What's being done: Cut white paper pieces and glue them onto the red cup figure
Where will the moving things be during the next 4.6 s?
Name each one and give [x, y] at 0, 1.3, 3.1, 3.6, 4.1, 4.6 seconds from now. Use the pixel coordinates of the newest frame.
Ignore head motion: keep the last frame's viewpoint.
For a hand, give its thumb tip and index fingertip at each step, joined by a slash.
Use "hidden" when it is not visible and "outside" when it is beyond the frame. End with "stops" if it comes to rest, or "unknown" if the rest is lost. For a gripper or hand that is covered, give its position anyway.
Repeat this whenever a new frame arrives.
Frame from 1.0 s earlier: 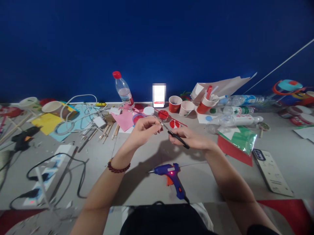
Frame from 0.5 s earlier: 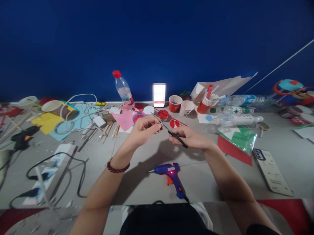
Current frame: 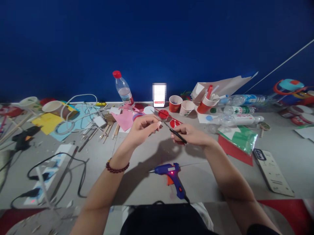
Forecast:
black-handled scissors: [175, 133] [173, 138] [167, 104] [169, 115] [191, 130] [170, 139]
small white paper piece: [160, 123] [153, 141] hidden hidden hidden [156, 136]
left hand: [161, 124]/[157, 133] [151, 143]/[149, 147] [147, 139]/[144, 145] unknown
right hand: [168, 138]/[175, 143] [180, 140]/[181, 141] [168, 102]/[170, 101] [169, 112]/[168, 110] [193, 132]/[192, 129] [176, 142]/[175, 141]

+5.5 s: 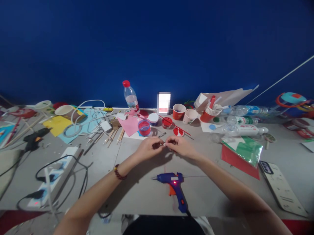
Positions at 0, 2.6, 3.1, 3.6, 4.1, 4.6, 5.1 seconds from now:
small white paper piece: [164, 144] [146, 143] [138, 137] [142, 137] [159, 157] [160, 157] [147, 153]
left hand: [164, 146]/[162, 148] [146, 144]/[146, 143] [139, 138]/[138, 136] [143, 140]/[142, 138] [157, 156]/[159, 155] [158, 158]/[158, 159] [147, 154]/[145, 155]

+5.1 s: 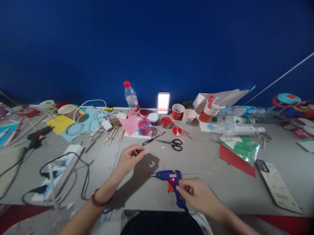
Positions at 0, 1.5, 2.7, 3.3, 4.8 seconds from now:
blue hot glue gun: [173, 181] [186, 154] [185, 153] [185, 153] [188, 154]
small white paper piece: [147, 151] [151, 138] [161, 139] [161, 139] [156, 139]
left hand: [146, 152]/[145, 153] [152, 139]/[148, 141] [163, 139]/[157, 145] [162, 139]/[157, 145] [156, 140]/[153, 142]
right hand: [177, 184]/[185, 195] [180, 166]/[182, 165] [177, 162]/[180, 162] [177, 162]/[180, 162] [182, 163]/[182, 164]

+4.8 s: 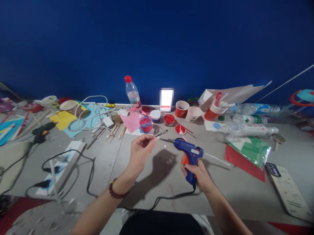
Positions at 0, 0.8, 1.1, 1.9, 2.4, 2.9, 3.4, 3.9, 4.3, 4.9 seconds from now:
blue hot glue gun: [191, 155] [178, 169] [174, 173] [174, 163] stops
red cup figure with purple rim: [145, 124] [145, 124] [145, 124] [145, 124] [145, 124] [145, 124] [146, 125] [165, 130] [175, 127] [175, 130]
small white paper piece: [158, 138] [135, 130] [135, 130] [135, 130] [135, 131] [136, 132] [136, 133] [156, 121] [166, 124] [170, 128]
left hand: [158, 140]/[154, 141] [134, 131]/[134, 131] [133, 130]/[134, 131] [134, 131]/[133, 132] [134, 131]/[134, 132] [136, 133]/[136, 135] [135, 134]/[135, 134] [150, 124]/[152, 124] [162, 127]/[164, 128] [164, 130]/[168, 133]

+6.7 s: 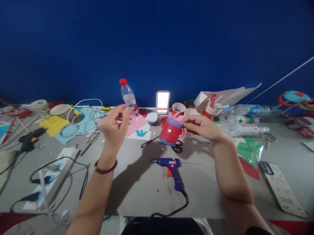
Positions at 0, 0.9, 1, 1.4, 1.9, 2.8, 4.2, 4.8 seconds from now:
left hand: [129, 112]/[127, 102] [170, 137]/[168, 120] [170, 137]/[168, 121] [170, 137]/[168, 120] [170, 138]/[169, 121] [170, 137]/[171, 125] [172, 140]/[172, 129] [170, 139]/[171, 129]
right hand: [182, 125]/[180, 128] [182, 131]/[181, 134] [182, 131]/[181, 134] [182, 131]/[182, 134] [182, 131]/[181, 134] [182, 130]/[180, 134] stops

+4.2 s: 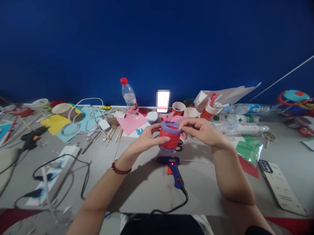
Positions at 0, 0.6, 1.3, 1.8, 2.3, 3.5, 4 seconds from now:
red cup figure with purple rim: [170, 136] [170, 135] [169, 135] [170, 135] [169, 134] [163, 137] [147, 141]
left hand: [171, 138]/[172, 128] [170, 137]/[171, 128] [171, 137]/[171, 129] [168, 136]/[173, 128] [169, 134]/[171, 127] [127, 107]/[130, 113] [107, 105]/[109, 100]
right hand: [180, 128]/[179, 132] [180, 127]/[178, 130] [180, 127]/[178, 130] [181, 128]/[179, 131] [180, 127]/[178, 130] [169, 134]/[167, 136] [154, 140]/[150, 144]

